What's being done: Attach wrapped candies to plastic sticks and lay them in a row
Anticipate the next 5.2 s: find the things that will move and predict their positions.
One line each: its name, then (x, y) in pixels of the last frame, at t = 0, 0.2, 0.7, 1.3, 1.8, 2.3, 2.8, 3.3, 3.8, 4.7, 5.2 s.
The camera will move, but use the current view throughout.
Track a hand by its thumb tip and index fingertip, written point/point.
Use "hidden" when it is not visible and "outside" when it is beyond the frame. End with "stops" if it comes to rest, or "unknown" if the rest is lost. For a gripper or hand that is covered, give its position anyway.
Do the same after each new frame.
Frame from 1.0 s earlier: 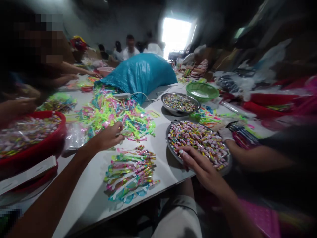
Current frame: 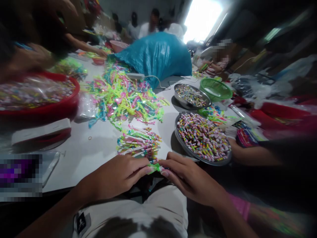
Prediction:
green plastic stick: (151, 167) (152, 167) (152, 180) (144, 135) hidden hidden hidden hidden hidden hidden hidden
wrapped candy: (162, 170) (163, 172) (160, 184) (158, 137) hidden hidden hidden hidden hidden hidden hidden
green plastic stick: hidden hidden hidden hidden (115, 127) (119, 140) (127, 167) (130, 163) (132, 163) (133, 161) (139, 129)
wrapped candy: hidden hidden hidden hidden hidden hidden (179, 146) (150, 174) (152, 176) (150, 167) hidden
left hand: (151, 169)/(140, 179) (151, 170)/(143, 176) (149, 182)/(143, 186) (122, 127)/(126, 128) (118, 129)/(115, 129) unknown
right hand: (164, 175)/(154, 168) (164, 177)/(155, 170) (159, 188)/(157, 185) (157, 145)/(155, 146) (178, 133)/(176, 133) (183, 133)/(185, 135) (182, 149)/(181, 142) (154, 178)/(147, 174) (152, 179)/(143, 170) (149, 168)/(147, 170) (148, 135)/(146, 133)

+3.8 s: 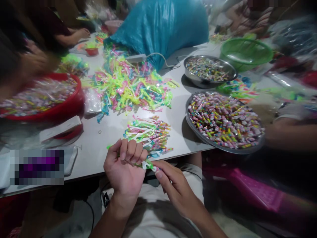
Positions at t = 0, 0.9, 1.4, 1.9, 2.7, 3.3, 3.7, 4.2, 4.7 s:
green plastic stick: (133, 159) (134, 156) (142, 120) hidden hidden hidden hidden hidden hidden
wrapped candy: (156, 170) (155, 160) hidden hidden hidden hidden hidden hidden hidden
yellow-green plastic stick: hidden hidden hidden (123, 97) (123, 114) (121, 145) (130, 149) (140, 151) (123, 158)
wrapped candy: hidden hidden hidden hidden hidden (150, 153) (155, 159) (151, 165) (148, 171)
left hand: (123, 139)/(122, 160) (115, 143)/(120, 159) (129, 105)/(125, 109) (129, 100)/(126, 103) (126, 109)/(127, 109) (114, 134)/(120, 137) (119, 135)/(127, 140) (120, 137)/(130, 143) (113, 138)/(116, 161)
right hand: (156, 174)/(147, 164) (153, 162)/(152, 163) (152, 124)/(151, 123) (201, 119)/(201, 121) (201, 121)/(200, 118) (152, 157)/(142, 148) (154, 163)/(147, 153) (159, 162)/(155, 152) (143, 176)/(143, 175)

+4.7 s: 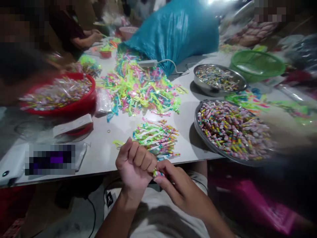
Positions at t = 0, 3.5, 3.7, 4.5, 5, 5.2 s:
green plastic stick: hidden hidden hidden (118, 105) (110, 157) (116, 157)
wrapped candy: hidden hidden hidden (194, 151) (141, 168) (144, 170)
right hand: (156, 179)/(155, 177) (215, 139)/(217, 139) (213, 140)/(220, 144) (192, 155)/(188, 150) (144, 172)/(135, 166) (147, 175)/(138, 166)

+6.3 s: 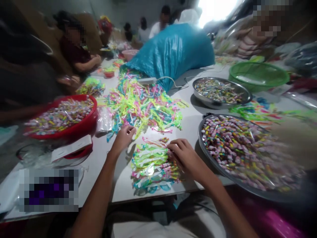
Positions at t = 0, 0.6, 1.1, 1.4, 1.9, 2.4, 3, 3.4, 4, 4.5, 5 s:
yellow-green plastic stick: (139, 130) (132, 127) (132, 197) (128, 200) (131, 202) (138, 196) (162, 146) hidden hidden hidden hidden
wrapped candy: hidden hidden (169, 206) (159, 217) (158, 223) (168, 211) hidden hidden hidden hidden hidden
pink plastic stick: hidden hidden hidden hidden hidden hidden (132, 127) (120, 130) (127, 200) (129, 204) (130, 200)
left hand: (136, 128)/(135, 129) (134, 128)/(133, 122) (124, 173)/(121, 198) (122, 177)/(119, 203) (124, 176)/(120, 203) (122, 181)/(130, 200) (136, 126)/(133, 128) (128, 137)/(121, 136) (119, 172)/(116, 202) (121, 174)/(118, 204) (122, 173)/(122, 201)
right hand: (170, 152)/(166, 149) (229, 150)/(218, 148) (172, 215)/(164, 208) (161, 224)/(150, 213) (157, 229)/(151, 222) (163, 217)/(160, 211) (185, 153)/(180, 147) (218, 151)/(217, 151) (156, 230)/(145, 218) (157, 232)/(147, 218) (159, 224)/(147, 210)

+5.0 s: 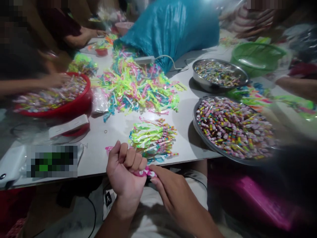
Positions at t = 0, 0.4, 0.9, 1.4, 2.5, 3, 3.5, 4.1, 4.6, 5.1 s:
pink plastic stick: (129, 163) (129, 162) (130, 163) (131, 162) (127, 171) (133, 168) (128, 170) (148, 131) hidden hidden
wrapped candy: (153, 175) (154, 175) (154, 175) (152, 171) (150, 193) (155, 184) (151, 181) (165, 130) hidden hidden
left hand: (121, 142)/(121, 163) (120, 141)/(121, 161) (121, 142)/(122, 164) (122, 144)/(123, 163) (104, 161)/(121, 173) (122, 152)/(126, 168) (122, 158)/(124, 173) (122, 115)/(123, 117) (130, 109)/(128, 112) (112, 129)/(111, 126)
right hand: (154, 180)/(143, 171) (154, 182)/(143, 171) (152, 181)/(149, 182) (153, 177)/(146, 173) (148, 198)/(153, 203) (150, 189)/(153, 191) (149, 187)/(145, 182) (163, 134)/(159, 129) (217, 127)/(215, 124) (205, 123)/(206, 124)

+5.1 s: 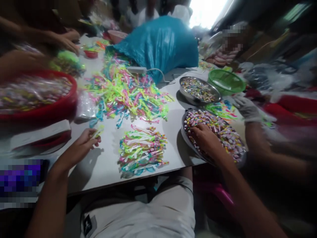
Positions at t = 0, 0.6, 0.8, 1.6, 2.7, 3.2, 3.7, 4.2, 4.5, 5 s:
yellow-green plastic stick: (97, 133) (148, 181) (148, 185) (152, 196) (147, 134) hidden hidden hidden hidden hidden
wrapped candy: hidden (166, 182) (163, 189) (162, 199) hidden hidden hidden hidden hidden hidden
blue plastic stick: hidden hidden hidden hidden (118, 111) (110, 124) (93, 150) (114, 167) (120, 168) (121, 173)
wrapped candy: hidden hidden hidden hidden hidden hidden hidden hidden (175, 163) (147, 189)
left hand: (102, 137)/(100, 134) (148, 189)/(149, 191) (150, 191)/(153, 194) (136, 203)/(145, 206) (127, 116)/(123, 117) unknown
right hand: (192, 132)/(192, 133) (167, 189)/(158, 178) (165, 195)/(156, 184) (163, 203)/(157, 196) (160, 141)/(156, 136) unknown

